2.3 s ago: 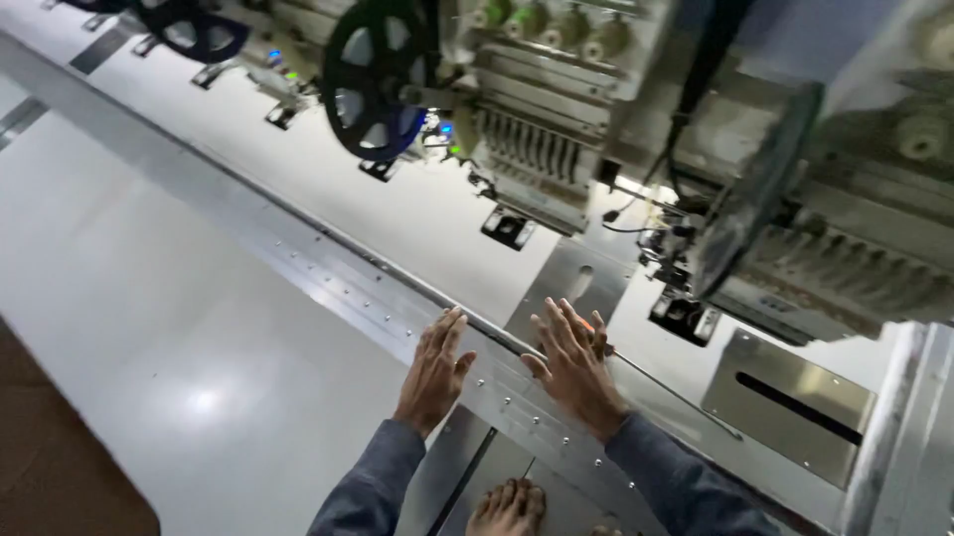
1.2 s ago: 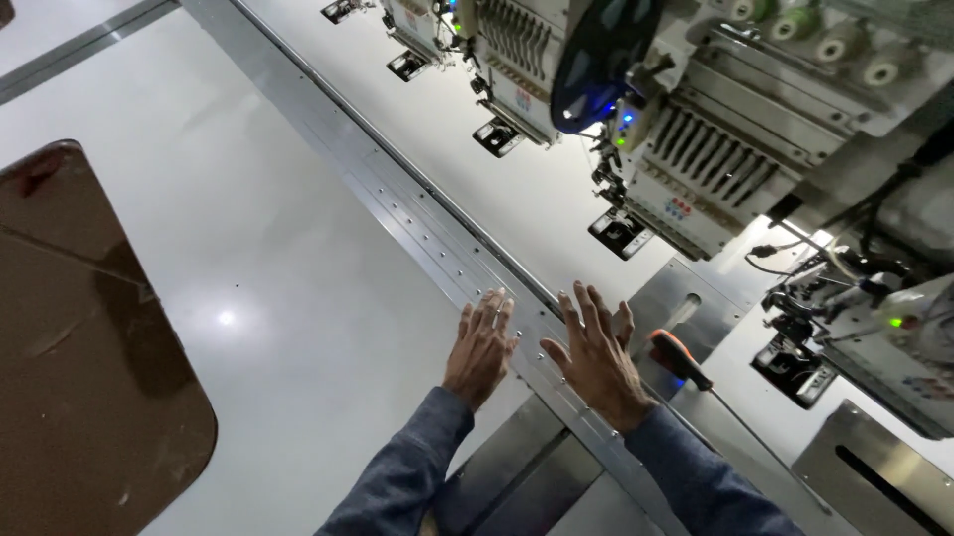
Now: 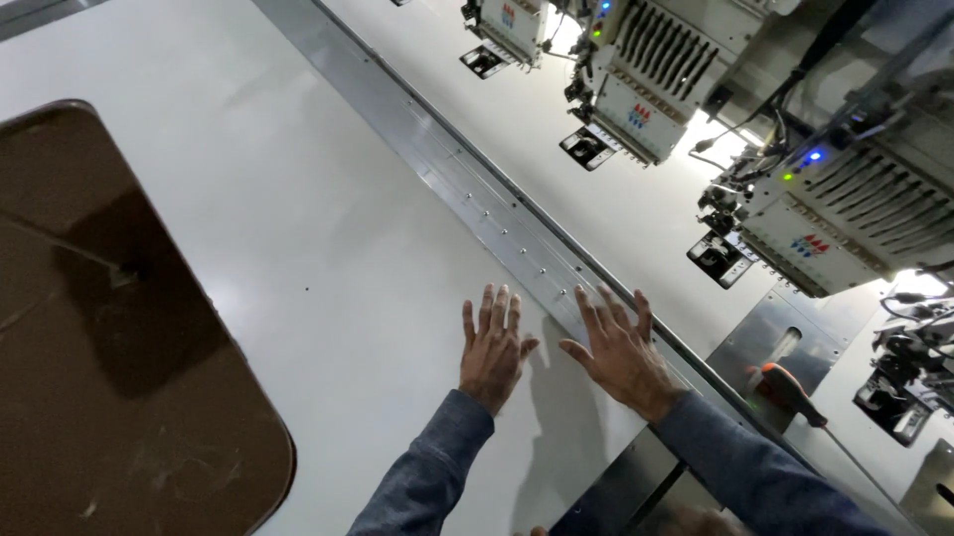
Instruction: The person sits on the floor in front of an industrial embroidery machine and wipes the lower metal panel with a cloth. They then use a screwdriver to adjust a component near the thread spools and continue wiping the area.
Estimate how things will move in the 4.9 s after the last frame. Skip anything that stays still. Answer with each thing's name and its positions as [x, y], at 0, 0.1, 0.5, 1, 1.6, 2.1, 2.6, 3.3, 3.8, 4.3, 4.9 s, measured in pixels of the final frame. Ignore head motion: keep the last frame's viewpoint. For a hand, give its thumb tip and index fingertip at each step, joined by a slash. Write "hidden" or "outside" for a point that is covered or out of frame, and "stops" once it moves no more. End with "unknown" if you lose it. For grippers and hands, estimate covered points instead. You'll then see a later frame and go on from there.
left hand: [537, 341]/[515, 300] [526, 340]/[498, 300] [455, 334]/[445, 306] [407, 359]/[381, 331] [327, 435]/[291, 413] [426, 343]/[403, 312] [613, 311]/[618, 275] [719, 381]/[768, 352] [796, 410]/[828, 388] [823, 419]/[858, 401] [804, 408]/[845, 397]
right hand: [555, 343]/[573, 293] [542, 344]/[558, 292] [491, 331]/[484, 295] [421, 356]/[408, 303] [347, 432]/[322, 375] [435, 350]/[431, 295] [643, 329]/[661, 289] [822, 431]/[855, 415] [828, 424]/[857, 408] [813, 434]/[860, 407] [819, 432]/[853, 408]

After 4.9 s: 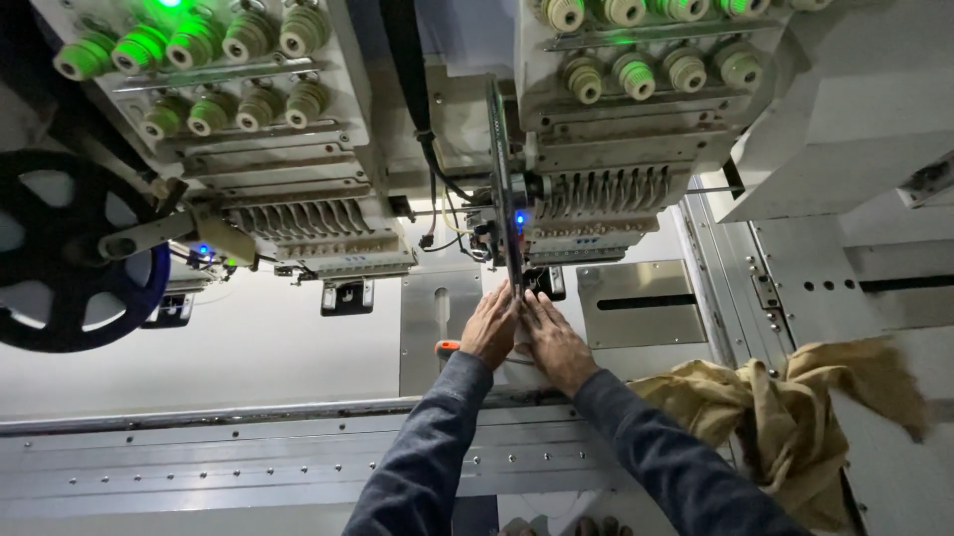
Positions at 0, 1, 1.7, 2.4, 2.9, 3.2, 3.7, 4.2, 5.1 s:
beige cloth rag: [783, 424] [783, 424] [791, 436] [632, 377] [583, 289] [627, 341] [632, 333] [716, 334] [549, 414]
left hand: [512, 324]/[523, 291] [522, 338]/[525, 310] [511, 365]/[516, 333] [593, 321]/[575, 298] [584, 308]/[576, 278] [584, 328]/[591, 290] [594, 314]/[630, 269] [665, 369]/[699, 262] [581, 447]/[557, 387]
right hand: [513, 352]/[518, 310] [578, 335]/[558, 310] [731, 469]/[677, 427] [632, 333]/[582, 304] [592, 407]/[578, 353] [607, 341]/[607, 352] [654, 292]/[627, 285] [670, 297]/[653, 272] [576, 425]/[567, 369]

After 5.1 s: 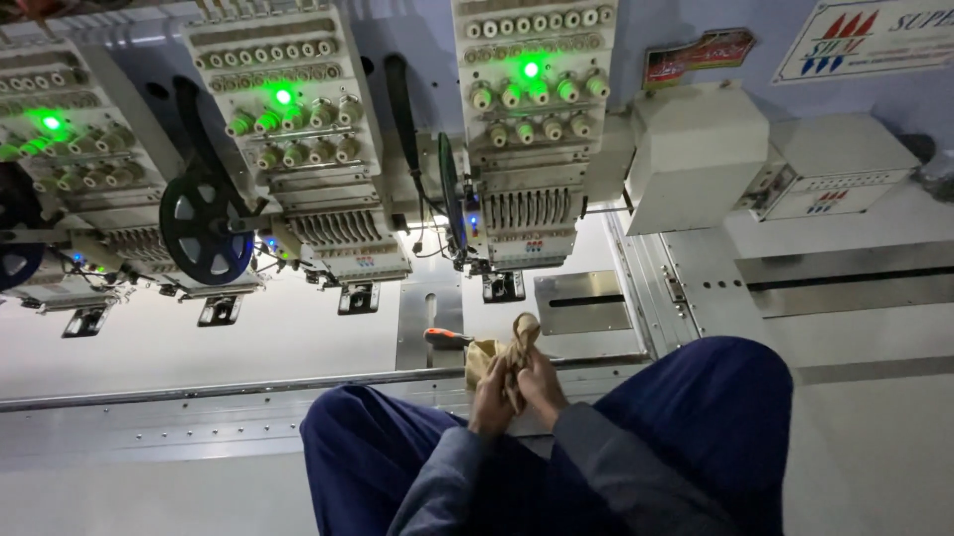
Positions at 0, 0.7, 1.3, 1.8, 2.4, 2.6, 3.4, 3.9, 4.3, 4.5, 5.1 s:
beige cloth rag: [504, 357] [486, 357] [484, 358] [504, 359] [487, 355] [493, 354] [495, 370] [483, 328] [492, 309] [497, 322] [505, 318]
left hand: [530, 388]/[513, 345] [509, 384]/[494, 354] [501, 372]/[502, 358] [492, 370]/[472, 342] [489, 354]/[480, 339] [488, 363]/[486, 349] [508, 415]/[498, 365] [494, 347]/[496, 342] [497, 310]/[501, 320] [484, 305]/[491, 304] [478, 295]/[482, 292]
right hand: [526, 372]/[522, 336] [514, 377]/[502, 360] [497, 371]/[492, 347] [526, 356]/[530, 342] [500, 361]/[485, 362] [491, 375]/[478, 362] [494, 403]/[483, 392] [486, 358]/[480, 316] [502, 303]/[502, 284] [499, 305]/[494, 282] [504, 289]/[509, 277]

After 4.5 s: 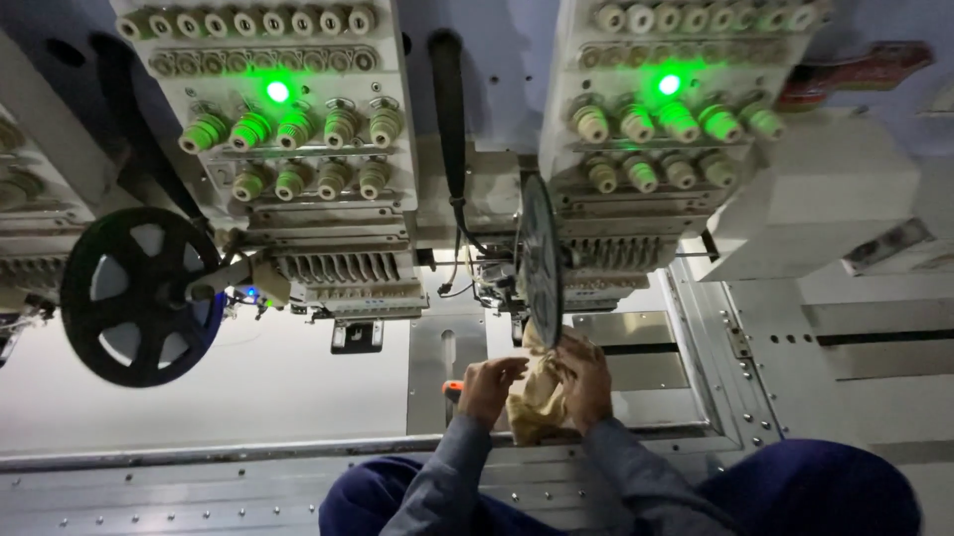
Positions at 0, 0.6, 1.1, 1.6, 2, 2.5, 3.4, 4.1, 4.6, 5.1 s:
beige cloth rag: [537, 390] [538, 375] [535, 372] [528, 376] [526, 381] [537, 381] [540, 393] [541, 387] [538, 374] [503, 339]
left hand: [518, 366]/[527, 365] [512, 353]/[515, 347] [514, 357]/[516, 350] [517, 365]/[519, 355] [518, 367]/[520, 359] [512, 371]/[513, 371] [519, 379]/[517, 370] [512, 391]/[517, 380] [506, 396]/[517, 382] [505, 404]/[513, 391]
right hand: [538, 368]/[534, 340] [538, 339]/[542, 321] [526, 347]/[514, 323] [519, 332]/[527, 327] [513, 353]/[517, 327] [548, 351]/[544, 327] [560, 337]/[571, 320] [559, 358]/[570, 336] [542, 390]/[541, 372] [513, 339]/[503, 319]

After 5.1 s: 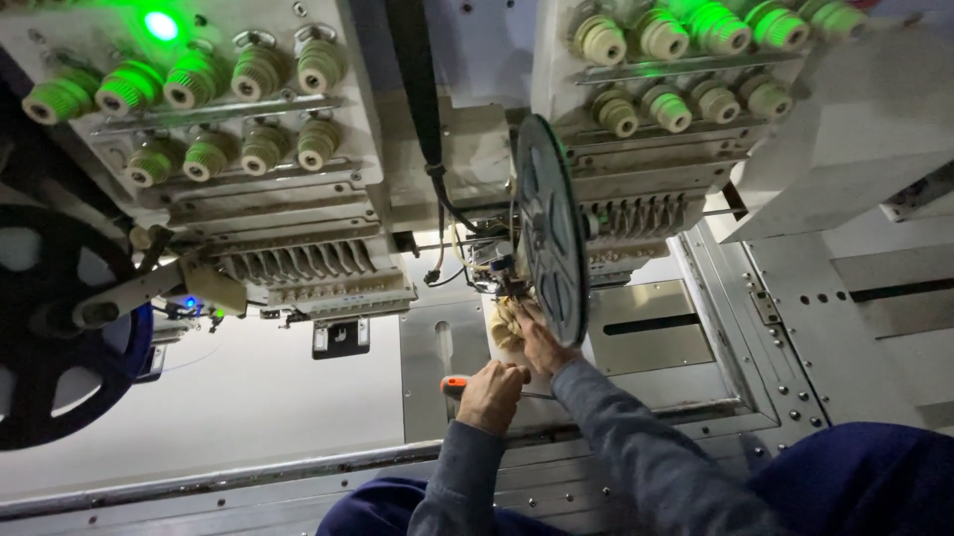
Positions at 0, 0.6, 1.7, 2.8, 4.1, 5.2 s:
beige cloth rag: [507, 328] [508, 334] [569, 339] [577, 309] [580, 308] [636, 324]
left hand: [514, 399]/[522, 384] [513, 396]/[520, 382] [520, 394]/[521, 382] [525, 396]/[522, 381] [524, 394]/[523, 381] [520, 380]/[515, 361]
right hand: [518, 327]/[505, 306] [525, 336]/[513, 304] [569, 336]/[572, 338] [547, 330]/[548, 302] [566, 341]/[559, 316] [645, 350]/[656, 311]

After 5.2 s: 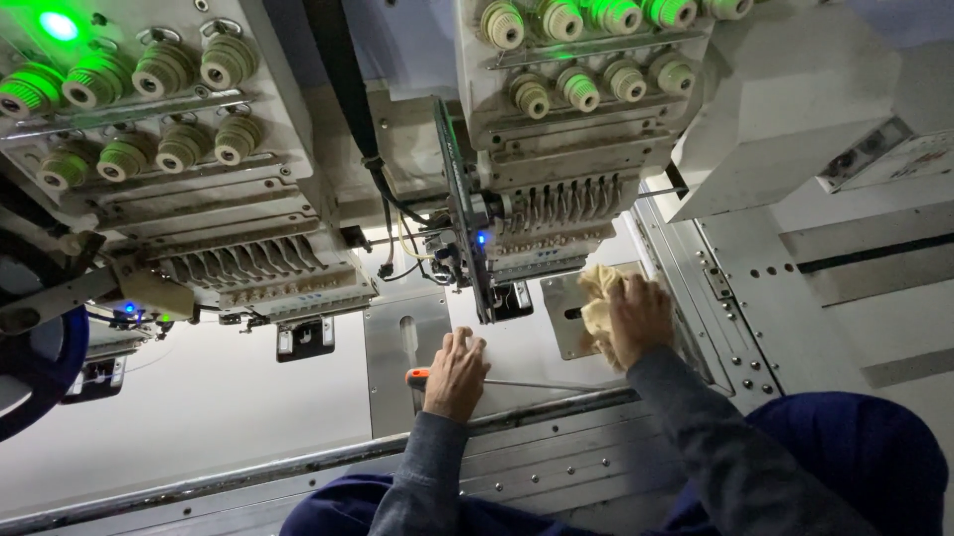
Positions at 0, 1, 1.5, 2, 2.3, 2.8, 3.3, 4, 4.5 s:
beige cloth rag: [599, 305] [629, 304] stops
left hand: [487, 366]/[482, 348] [491, 369]/[484, 345] [490, 369]/[484, 346] [491, 368]/[486, 346] [491, 367]/[489, 344] [504, 382]/[500, 371] [522, 420]/[522, 419] stops
right hand: [606, 329]/[614, 290] [492, 301]/[518, 292] [501, 332]/[507, 290] [507, 337]/[504, 302] [510, 335]/[503, 303] [527, 332]/[513, 302] [526, 354]/[510, 325] [521, 353]/[509, 324] [516, 356]/[515, 317]

